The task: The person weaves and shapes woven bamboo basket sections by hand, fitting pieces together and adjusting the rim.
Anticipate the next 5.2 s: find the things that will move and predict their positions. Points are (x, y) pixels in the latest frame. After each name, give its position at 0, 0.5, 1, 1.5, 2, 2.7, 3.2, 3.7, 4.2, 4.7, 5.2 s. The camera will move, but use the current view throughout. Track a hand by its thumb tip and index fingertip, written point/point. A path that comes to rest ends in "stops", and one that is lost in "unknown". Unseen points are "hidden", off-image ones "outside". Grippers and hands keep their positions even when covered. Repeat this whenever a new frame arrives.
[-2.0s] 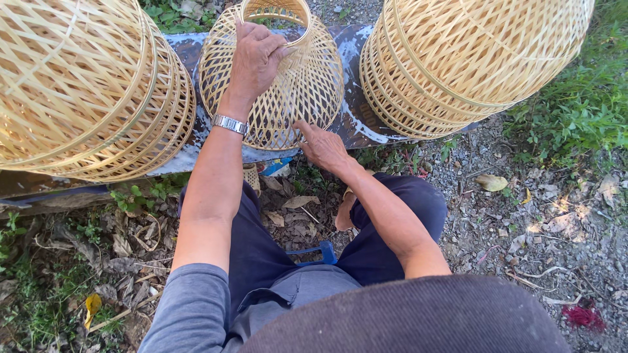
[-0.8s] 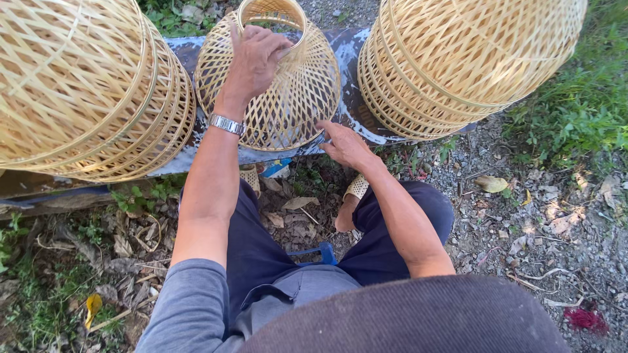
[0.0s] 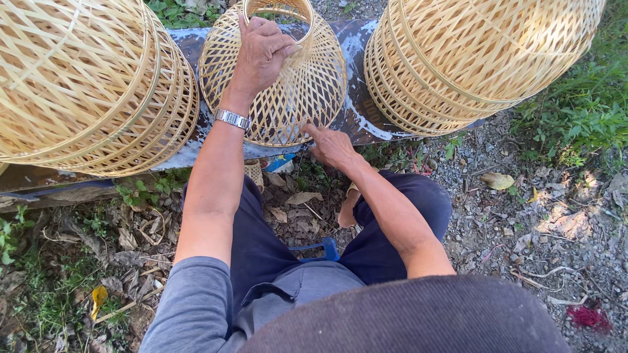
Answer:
right hand: (313, 147)/(306, 128) (314, 140)/(307, 121) (314, 141)/(307, 122) (305, 145)/(298, 126) (302, 146)/(296, 127) (299, 154)/(292, 131) (306, 152)/(304, 136) (317, 147)/(319, 133) (319, 140)/(315, 119) (308, 140)/(302, 118) (307, 143)/(301, 121)

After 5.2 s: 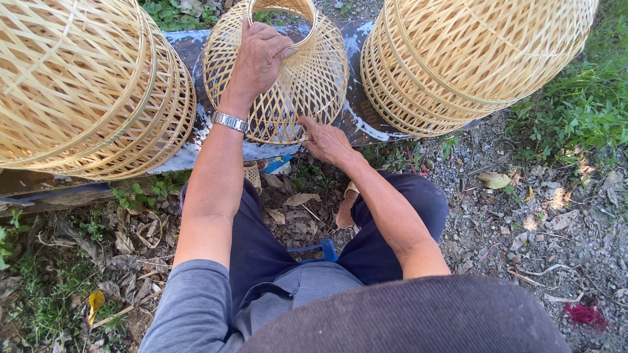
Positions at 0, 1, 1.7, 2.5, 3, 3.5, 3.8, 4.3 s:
bell-shaped woven bamboo basket: (276, 73) (278, 70) (280, 70) (275, 71) (277, 65) (290, 77) (289, 80) (289, 82)
left hand: (290, 52)/(291, 46) (288, 51)/(286, 42) (289, 51)/(287, 44) (286, 50)/(289, 42) (275, 28)/(274, 21) (249, 10)/(247, 1) (252, 12)/(250, 4) (255, 15)/(251, 12)
right hand: (307, 144)/(301, 122) (312, 138)/(310, 117) (308, 143)/(306, 119) (325, 148)/(326, 134) (335, 138)/(339, 130) (324, 160)/(333, 110) (320, 157)/(329, 114) (315, 149)/(334, 119)

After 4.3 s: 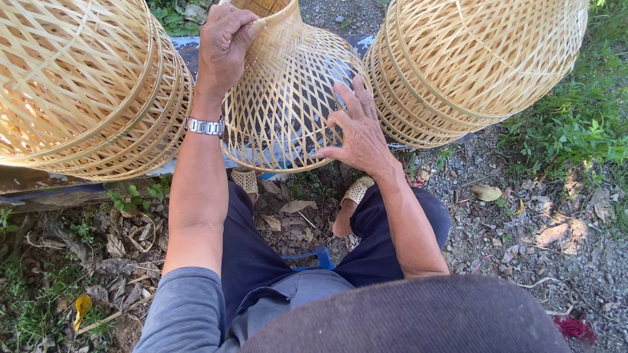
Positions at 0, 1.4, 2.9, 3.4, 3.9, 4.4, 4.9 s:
left hand: (262, 26)/(258, 24) (278, 21)/(275, 4) (279, 20)/(275, 13) (254, 24)/(253, 16) (236, 19)/(225, 26) (255, 26)/(242, 36) (265, 30)/(250, 40)
right hand: (317, 156)/(335, 127) (289, 149)/(301, 133) (305, 138)/(314, 119) (385, 97)/(378, 95) (357, 126)/(362, 118) (302, 170)/(315, 134) (295, 170)/(312, 143)

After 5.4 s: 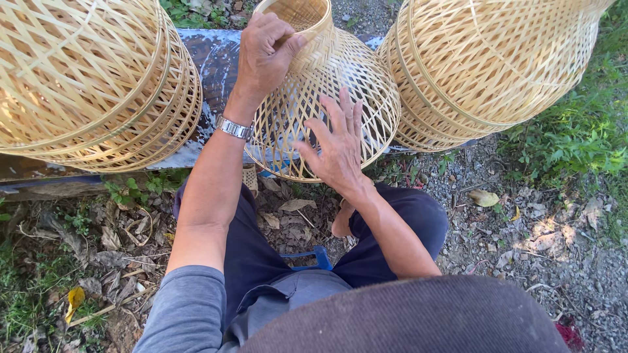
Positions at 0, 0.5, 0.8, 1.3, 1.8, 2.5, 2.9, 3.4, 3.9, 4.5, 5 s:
bell-shaped woven bamboo basket: (318, 94) (319, 80) (317, 82) (303, 91) (304, 98) (313, 101) (312, 100) (311, 94) (329, 63) (310, 91) (312, 91)
left hand: (303, 38)/(290, 41) (298, 34)/(284, 41) (294, 36)/(279, 41) (265, 32)/(255, 36) (260, 18)/(251, 13) (290, 32)/(280, 32) (286, 30)/(276, 31) (264, 27)/(262, 27) (259, 17)/(251, 11) (290, 31)/(276, 25) (290, 35)/(278, 28)
right hand: (294, 145)/(305, 127) (283, 190)/(286, 161) (282, 187)/(289, 155) (384, 117)/(415, 92) (369, 137)/(394, 105) (310, 172)/(327, 150) (312, 169)/(328, 147) (390, 116)/(405, 95) (346, 149)/(384, 113) (313, 168)/(328, 138) (311, 166)/(330, 144)

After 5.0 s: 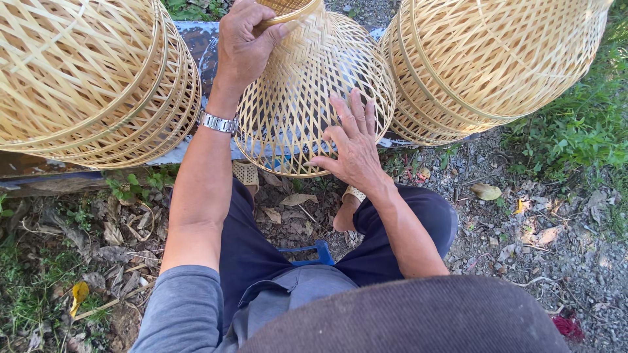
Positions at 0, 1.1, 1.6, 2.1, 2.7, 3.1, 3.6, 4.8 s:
bell-shaped woven bamboo basket: (311, 86) (293, 88) (295, 97) (302, 94) (303, 97) (304, 96) (292, 93) (300, 95)
left hand: (288, 28)/(275, 21) (259, 28)/(243, 17) (267, 24)/(253, 20) (266, 27)/(253, 27) (269, 29)/(254, 30) (267, 28)/(254, 31) (241, 19)/(238, 4) (258, 27)/(248, 34)
right hand: (311, 163)/(330, 140) (332, 156)/(361, 96) (316, 176)/(326, 132) (307, 175)/(329, 136) (306, 179)/(316, 143) (306, 177)/(317, 145) (351, 133)/(379, 93) (313, 171)/(333, 132)

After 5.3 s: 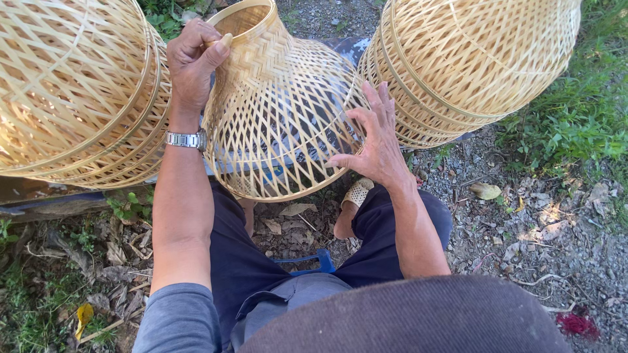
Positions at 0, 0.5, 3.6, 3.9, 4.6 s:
bell-shaped woven bamboo basket: (279, 108) (283, 110) hidden outside outside
right hand: (329, 164)/(349, 116) (334, 160)/(349, 105) (313, 179)/(317, 153) (315, 180)/(318, 154) (318, 181)/(321, 155)

